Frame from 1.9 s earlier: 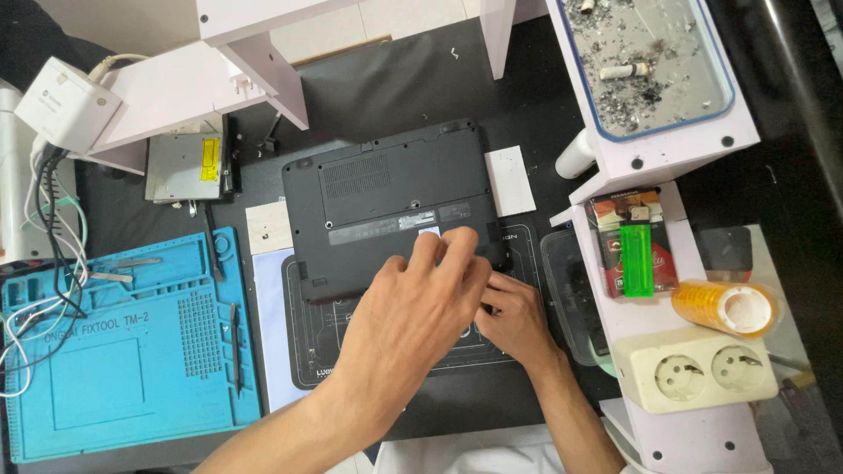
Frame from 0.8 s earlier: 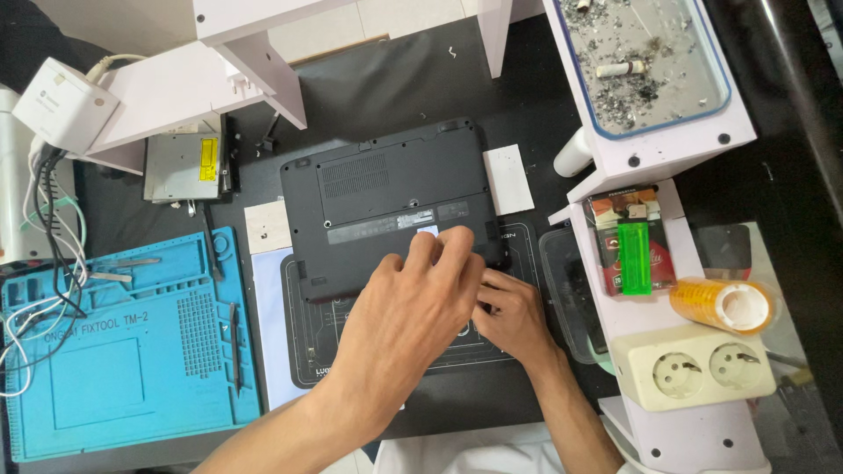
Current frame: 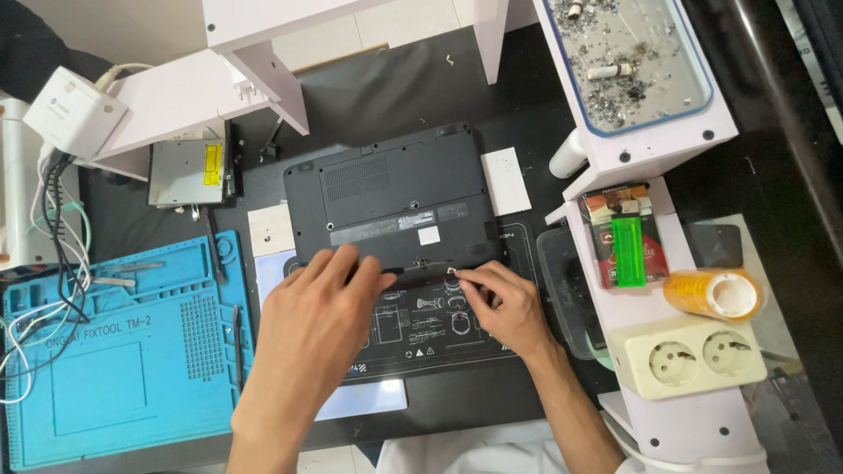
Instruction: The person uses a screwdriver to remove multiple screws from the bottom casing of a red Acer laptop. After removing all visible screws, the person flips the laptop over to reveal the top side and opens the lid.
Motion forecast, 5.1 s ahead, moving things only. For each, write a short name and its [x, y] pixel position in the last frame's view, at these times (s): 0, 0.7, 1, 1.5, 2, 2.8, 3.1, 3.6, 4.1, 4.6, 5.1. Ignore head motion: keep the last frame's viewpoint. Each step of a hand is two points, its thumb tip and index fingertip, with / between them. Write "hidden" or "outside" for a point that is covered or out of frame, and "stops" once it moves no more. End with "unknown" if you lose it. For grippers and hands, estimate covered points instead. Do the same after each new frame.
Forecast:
black-handled screwdriver: [399, 271] [389, 329] [390, 330] [367, 313] [295, 319] [389, 325] [394, 328] [397, 334] [402, 334] [409, 337] [409, 337]
left hand: [385, 284]/[361, 290] [372, 345]/[367, 346] [375, 345]/[371, 346] [346, 347]/[348, 346] [298, 346]/[293, 352] [369, 348]/[367, 343] [375, 352]/[373, 346] [382, 356]/[379, 348] [389, 361]/[382, 352] [394, 365]/[389, 357] [391, 365]/[388, 358]
right hand: [465, 283]/[459, 270] [462, 278]/[455, 249] [461, 278]/[455, 251] [469, 272]/[465, 249] [485, 257]/[497, 220] [461, 277]/[457, 243] stops

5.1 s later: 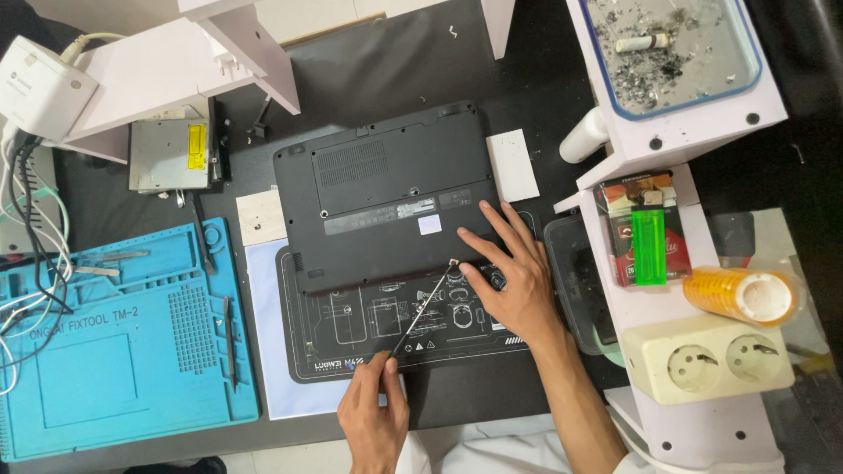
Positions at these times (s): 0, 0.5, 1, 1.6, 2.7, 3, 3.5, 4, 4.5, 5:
black-handled screwdriver: [408, 332] [412, 332] [425, 311] [441, 295] [389, 299] [420, 274] hidden hidden hidden hidden
left hand: [390, 362]/[386, 354] [397, 363]/[389, 355] [410, 337]/[407, 332] [434, 317]/[427, 317] [369, 322]/[363, 307] [389, 318]/[399, 288] [427, 268]/[438, 246] [426, 267]/[420, 267] [432, 276]/[441, 250] [431, 278]/[432, 270]
right hand: [464, 270]/[460, 236] [465, 271]/[461, 236] [465, 271]/[464, 232] [467, 269]/[482, 211] [464, 270]/[471, 223] stops

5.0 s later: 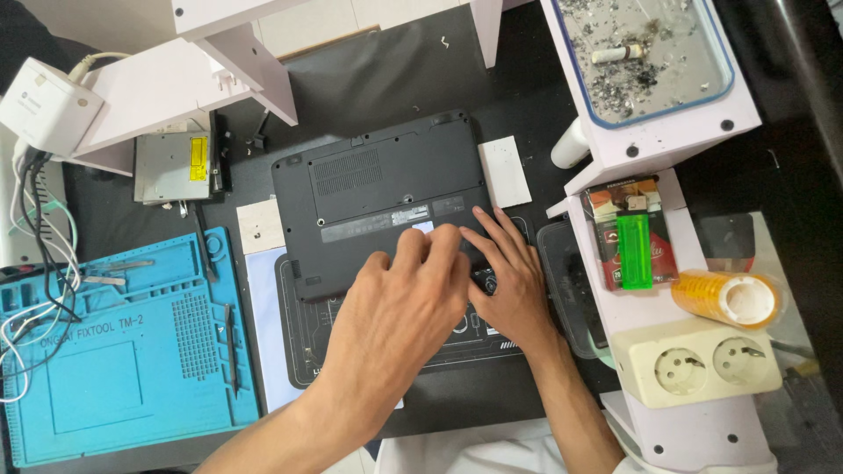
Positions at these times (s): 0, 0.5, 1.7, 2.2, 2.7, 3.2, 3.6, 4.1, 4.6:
left hand: [421, 283]/[421, 275] [415, 292]/[428, 262] [412, 274]/[405, 274] [425, 278]/[422, 264] [445, 291]/[446, 272] [434, 290]/[425, 279] [438, 294]/[443, 258] [445, 293]/[445, 272] [427, 288]/[417, 283]

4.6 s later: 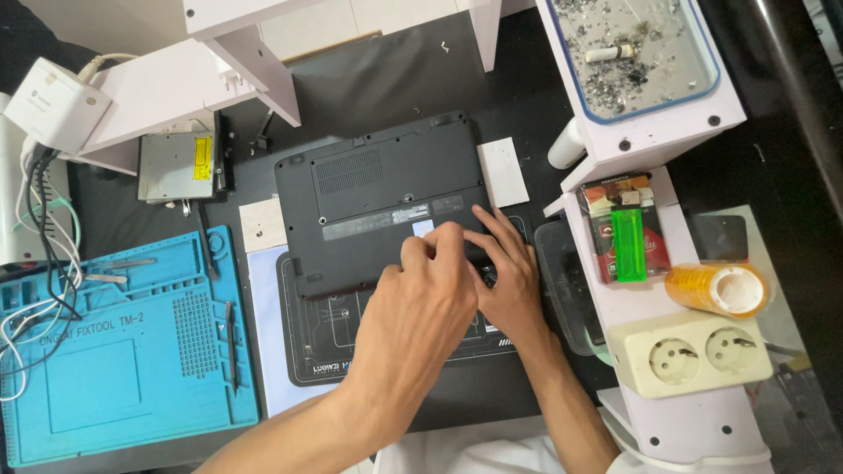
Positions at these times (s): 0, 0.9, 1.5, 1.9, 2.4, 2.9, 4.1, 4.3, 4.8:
black-handled screwdriver: hidden [358, 261] [370, 218] [383, 194] [382, 202] [383, 206] [385, 212] [384, 212] [363, 202]
left hand: [427, 280]/[417, 275] [337, 253]/[320, 260] [349, 222]/[348, 229] [359, 194]/[360, 201] [359, 199]/[359, 222] [361, 201]/[360, 225] [363, 205]/[358, 231] [362, 204]/[359, 228] [337, 200]/[335, 207]
right hand: [465, 266]/[465, 232] [460, 260]/[456, 232] [443, 192]/[444, 187] [433, 194]/[429, 174] [421, 200]/[420, 179] [420, 202]/[419, 184] [427, 203]/[427, 192] [427, 202]/[427, 191] [447, 173]/[442, 167]

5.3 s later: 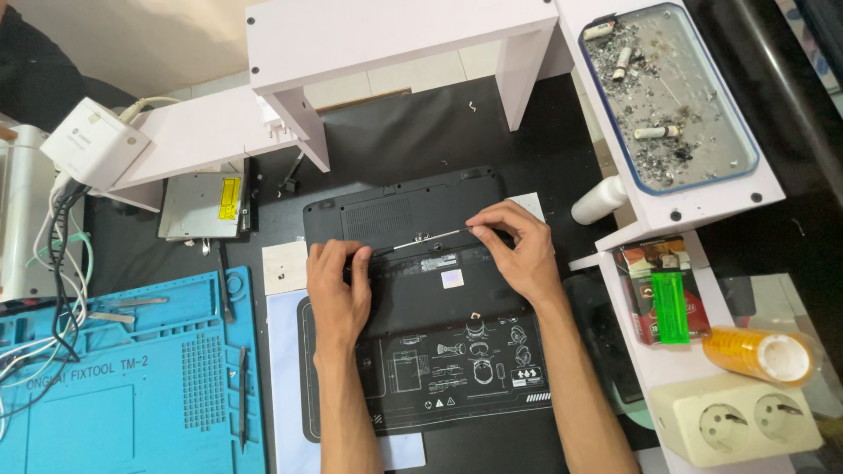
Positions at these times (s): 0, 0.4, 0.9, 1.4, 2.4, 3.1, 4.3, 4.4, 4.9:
black-handled screwdriver: [394, 248] [393, 248] [396, 255] [354, 325] [360, 338] hidden hidden hidden hidden
left hand: [366, 249]/[363, 254] [366, 248]/[363, 253] [377, 263]/[363, 260] [343, 334]/[324, 337] [356, 351]/[324, 351] [342, 380]/[346, 352] [389, 360]/[354, 350] [382, 354]/[344, 349] [349, 365]/[347, 358]
right hand: [474, 229]/[472, 223] [474, 230]/[471, 224] [474, 234]/[472, 228] [450, 267]/[446, 238] [448, 259]/[446, 238] stops

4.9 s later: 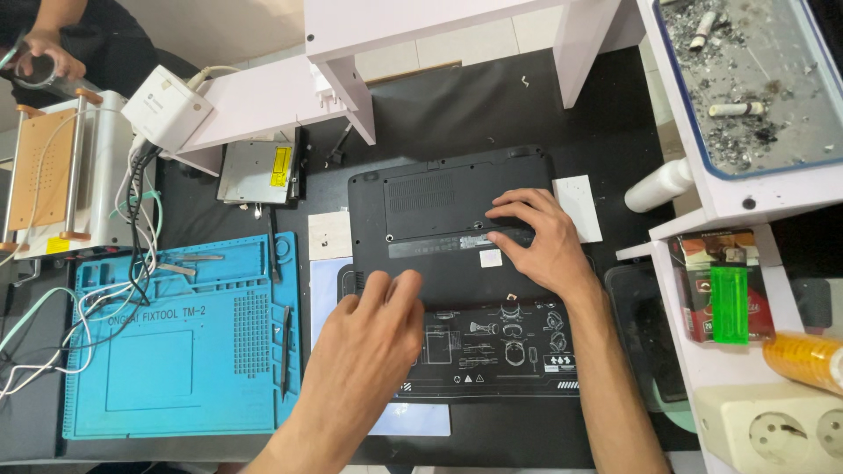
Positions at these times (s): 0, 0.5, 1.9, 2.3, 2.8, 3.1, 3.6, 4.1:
black-handled screwdriver: hidden hidden [404, 310] [399, 312] [392, 315] [388, 318] hidden hidden
left hand: [387, 335]/[385, 327] [389, 343]/[398, 320] [387, 318]/[369, 324] [381, 335]/[397, 308] [372, 335]/[379, 320] [352, 340]/[358, 323] [354, 340]/[368, 316] [372, 329]/[373, 324]
right hand: [491, 238]/[492, 215] [492, 240]/[493, 218] [492, 238]/[492, 218] [492, 237]/[491, 216] [486, 249]/[487, 227] [446, 294]/[439, 269] [436, 305]/[429, 280] [435, 306]/[428, 281]

